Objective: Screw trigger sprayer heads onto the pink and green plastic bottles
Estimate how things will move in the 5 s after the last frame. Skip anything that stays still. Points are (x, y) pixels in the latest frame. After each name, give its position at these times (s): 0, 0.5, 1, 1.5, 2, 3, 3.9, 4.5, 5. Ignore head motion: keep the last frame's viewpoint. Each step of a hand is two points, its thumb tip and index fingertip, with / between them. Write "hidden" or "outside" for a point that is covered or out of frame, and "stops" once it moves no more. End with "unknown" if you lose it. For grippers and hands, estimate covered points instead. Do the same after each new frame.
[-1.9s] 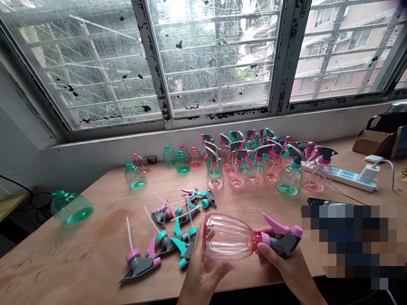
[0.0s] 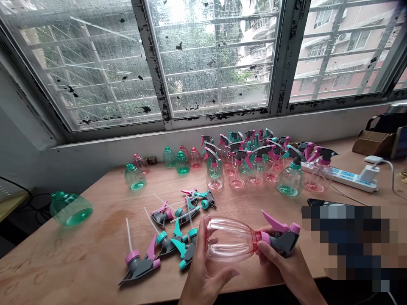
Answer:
left hand: (229, 264)/(204, 220) (228, 259)/(203, 219) (226, 256)/(205, 219) (229, 261)/(205, 219) (229, 261)/(204, 219) (231, 271)/(204, 220) (229, 262)/(204, 220) (230, 265)/(202, 219) (229, 266)/(203, 221)

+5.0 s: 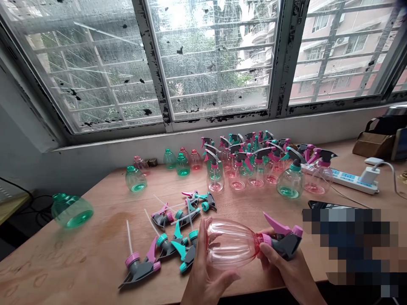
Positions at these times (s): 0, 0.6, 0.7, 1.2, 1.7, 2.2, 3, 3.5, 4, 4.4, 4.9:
left hand: (230, 269)/(204, 223) (231, 268)/(204, 223) (231, 269)/(204, 223) (230, 263)/(203, 221) (227, 258)/(206, 221) (229, 262)/(207, 221) (232, 267)/(203, 222) (229, 264)/(203, 222) (226, 260)/(205, 223) (230, 267)/(207, 223) (231, 268)/(206, 223)

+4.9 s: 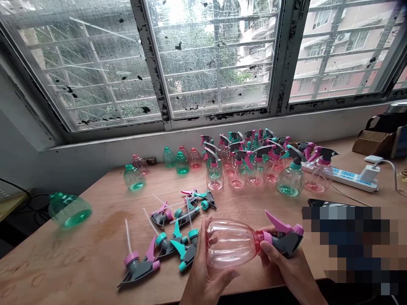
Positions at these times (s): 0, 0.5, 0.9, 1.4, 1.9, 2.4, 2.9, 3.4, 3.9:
left hand: (230, 267)/(205, 222) (230, 266)/(205, 220) (229, 262)/(203, 221) (226, 258)/(203, 220) (226, 259)/(203, 221) (226, 259)/(205, 221) (229, 263)/(209, 221) stops

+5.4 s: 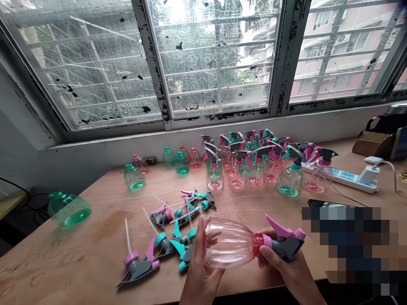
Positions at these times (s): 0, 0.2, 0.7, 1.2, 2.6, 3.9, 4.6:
left hand: (227, 258)/(203, 220) (230, 270)/(206, 221) (230, 268)/(205, 220) (228, 262)/(203, 220) (229, 267)/(207, 222) (227, 259)/(204, 220) (226, 255)/(204, 219)

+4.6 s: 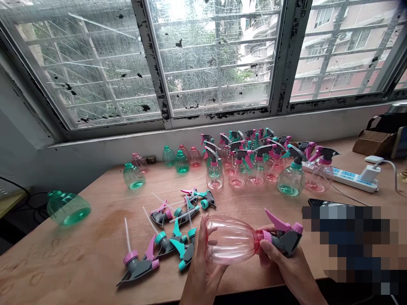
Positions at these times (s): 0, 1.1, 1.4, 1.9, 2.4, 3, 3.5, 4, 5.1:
left hand: (226, 254)/(203, 218) (229, 259)/(206, 219) (228, 262)/(207, 221) (228, 260)/(207, 220) (228, 262)/(205, 219) (226, 261)/(200, 220) (229, 261)/(202, 220) (228, 264)/(202, 220) (229, 261)/(203, 220)

